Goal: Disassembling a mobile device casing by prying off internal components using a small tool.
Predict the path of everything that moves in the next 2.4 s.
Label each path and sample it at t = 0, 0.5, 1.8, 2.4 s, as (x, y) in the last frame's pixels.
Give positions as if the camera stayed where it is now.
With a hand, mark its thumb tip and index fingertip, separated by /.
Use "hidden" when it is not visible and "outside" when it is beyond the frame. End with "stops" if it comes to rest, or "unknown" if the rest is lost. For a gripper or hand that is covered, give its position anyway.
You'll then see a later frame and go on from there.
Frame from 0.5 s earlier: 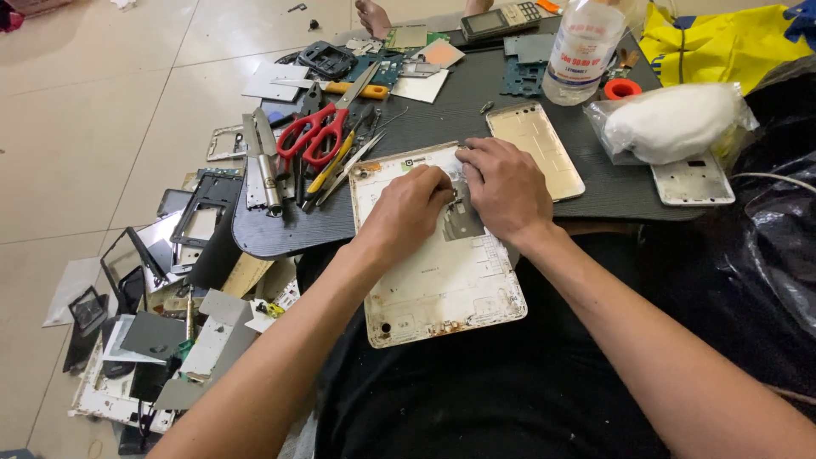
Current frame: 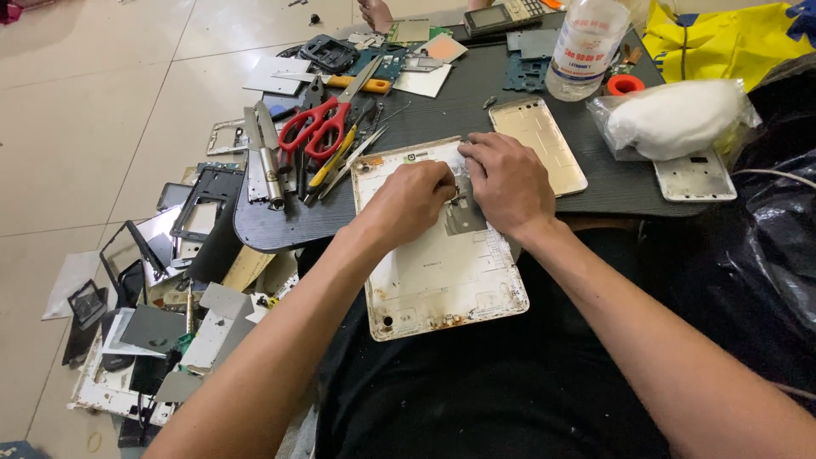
small metal component: (456, 191) (455, 193) (444, 172) (445, 173)
left hand: (447, 188)/(454, 187) (447, 190)/(451, 190) (437, 179)/(439, 173) (438, 179)/(440, 173)
right hand: (467, 156)/(463, 148) (462, 158)/(457, 148) (465, 200)/(462, 193) (463, 203)/(460, 199)

